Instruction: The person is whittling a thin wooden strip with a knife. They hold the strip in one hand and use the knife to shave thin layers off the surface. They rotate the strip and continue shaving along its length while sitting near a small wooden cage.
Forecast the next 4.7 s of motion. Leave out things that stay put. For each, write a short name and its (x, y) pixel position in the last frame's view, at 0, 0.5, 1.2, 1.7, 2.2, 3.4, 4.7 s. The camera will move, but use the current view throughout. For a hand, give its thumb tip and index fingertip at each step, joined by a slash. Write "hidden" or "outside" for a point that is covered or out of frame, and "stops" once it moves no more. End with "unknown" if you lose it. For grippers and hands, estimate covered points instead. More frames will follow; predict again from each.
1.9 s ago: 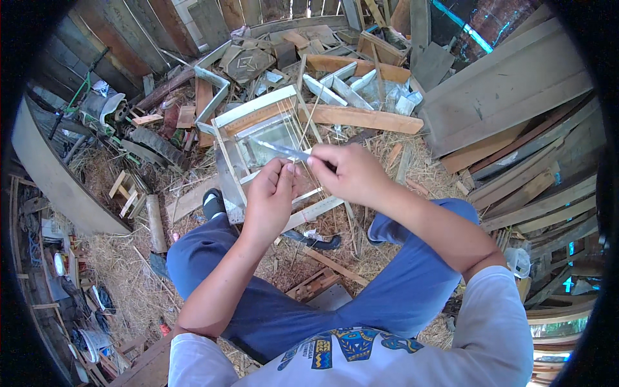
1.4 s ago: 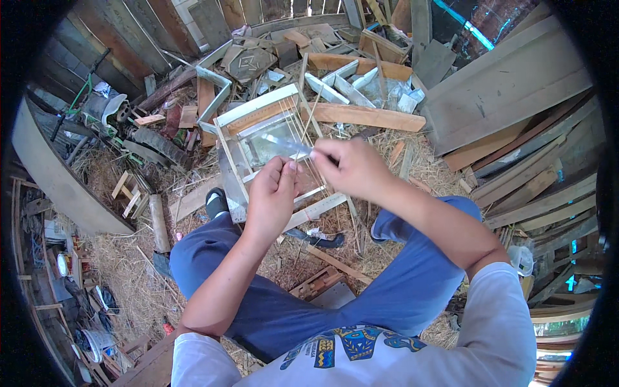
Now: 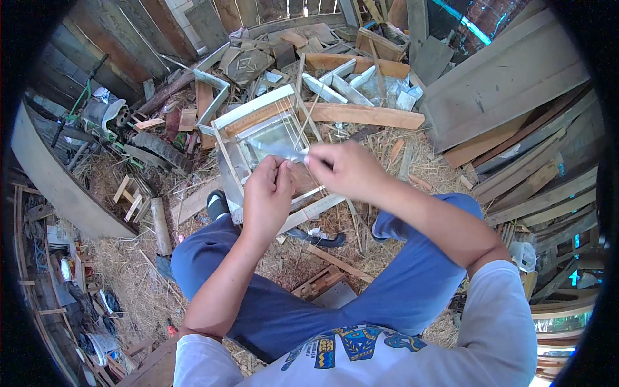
black-handled knife: (292, 155) (290, 153) (321, 100) (320, 96) (306, 118) (292, 147) (349, 78)
thin wooden strip: (303, 129) (302, 123) (316, 148) (310, 136) (299, 131) (303, 130) (328, 136)
left hand: (290, 163)/(291, 172) (287, 159)/(291, 169) (303, 169)/(306, 176) (294, 162)/(298, 169) (289, 159)/(292, 166) (284, 163)/(287, 167) (310, 170)/(317, 178)
right hand: (311, 158)/(316, 161) (310, 158)/(316, 163) (317, 127)/(318, 132) (331, 120)/(331, 126) (314, 139)/(325, 146) (316, 146)/(324, 146) (344, 98)/(343, 102)

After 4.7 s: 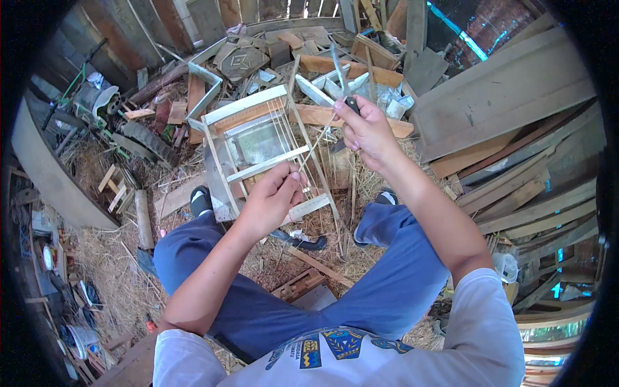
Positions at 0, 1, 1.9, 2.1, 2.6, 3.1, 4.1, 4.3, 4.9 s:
black-handled knife: (344, 84) (287, 156) (288, 126) (292, 133) (295, 125) (315, 120) (334, 86) (334, 99) (286, 151)
thin wooden strip: (318, 140) (291, 124) (287, 131) (290, 132) (289, 135) (296, 144) (316, 146) (312, 138) (297, 128)
left hand: (298, 172)/(304, 181) (280, 160)/(291, 170) (277, 162)/(284, 169) (279, 163)/(287, 169) (278, 164)/(285, 172) (282, 171)/(286, 181) (303, 176)/(308, 187) (297, 169)/(306, 182) (283, 163)/(291, 173)
right hand: (338, 104)/(336, 107) (305, 160)/(314, 157) (301, 152)/(308, 149) (303, 152)/(309, 149) (309, 141)/(314, 139) (327, 124)/(329, 122) (332, 107)/(330, 123) (343, 107)/(344, 118) (308, 152)/(326, 154)

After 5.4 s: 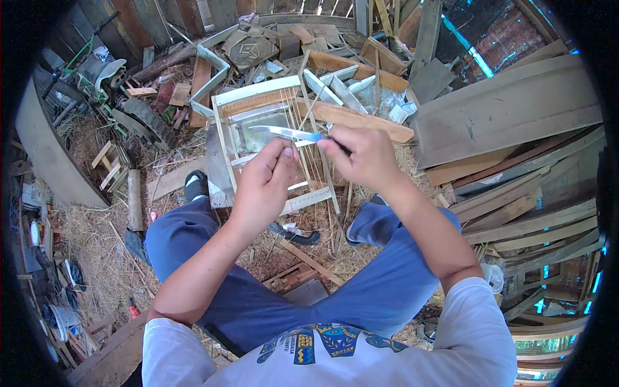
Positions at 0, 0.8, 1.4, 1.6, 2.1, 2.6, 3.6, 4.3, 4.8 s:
black-handled knife: (302, 135) (297, 130) (290, 130) (291, 130) (354, 82) (303, 127) (330, 103) (304, 123) (354, 89)
right hand: (326, 136)/(338, 140) (309, 139)/(328, 140) (310, 134)/(328, 136) (312, 131)/(329, 133) (359, 91)/(363, 101) (315, 137)/(333, 139) (345, 110)/(351, 120) (322, 125)/(336, 132) (353, 97)/(356, 106)

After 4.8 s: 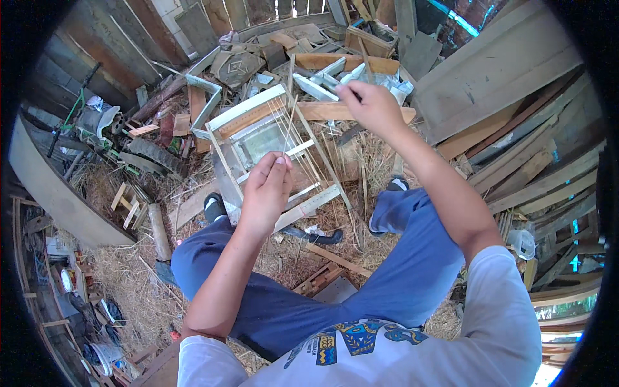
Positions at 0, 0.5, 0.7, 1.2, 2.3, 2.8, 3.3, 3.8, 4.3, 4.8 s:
black-handled knife: (334, 85) (299, 116) (286, 133) (297, 114) (292, 126) (305, 110) (299, 116) (292, 128) (296, 121) (292, 128)
right hand: (334, 94)/(341, 101) (312, 125)/(323, 126) (303, 143)/(323, 143) (305, 129)/(325, 131) (304, 140)/(324, 140) (310, 126)/(322, 127) (307, 136)/(324, 136) (303, 137)/(321, 139) (312, 128)/(325, 129) (308, 129)/(325, 132)

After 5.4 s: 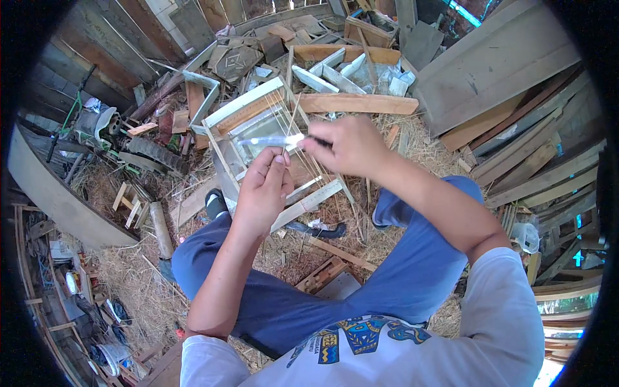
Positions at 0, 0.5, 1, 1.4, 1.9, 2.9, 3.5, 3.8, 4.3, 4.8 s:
black-handled knife: (286, 141) (288, 138) (289, 132) (315, 91) (304, 99) (286, 134) (290, 110) (286, 116) (307, 86) (285, 133)
right hand: (303, 138)/(322, 138) (303, 136)/(325, 137) (309, 127)/(327, 128) (328, 96)/(337, 102) (318, 108)/(321, 107) (300, 137)/(322, 137) (302, 124)/(325, 123) (302, 129)/(321, 128) (319, 98)/(333, 102) (303, 134)/(321, 133)

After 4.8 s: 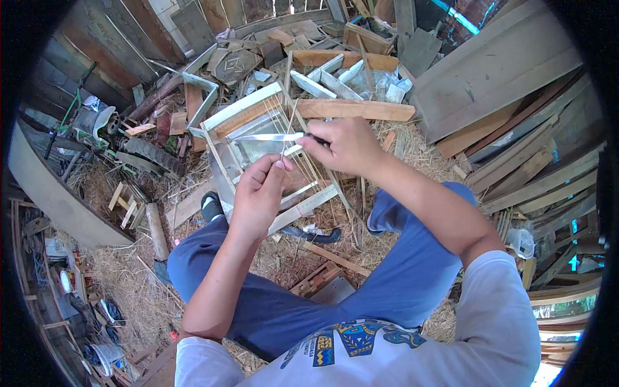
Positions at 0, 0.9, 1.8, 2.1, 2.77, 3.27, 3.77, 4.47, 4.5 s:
black-handled knife: (283, 137) (312, 99) (292, 127) (317, 94) (294, 118) (313, 88) (292, 117) stops
right hand: (301, 139)/(319, 138) (320, 108)/(330, 115) (306, 131)/(326, 130) (323, 103)/(335, 110) (306, 130)/(323, 130) (327, 96)/(340, 104) (304, 134)/(320, 134) (305, 127)/(322, 128) (306, 127)/(323, 129)

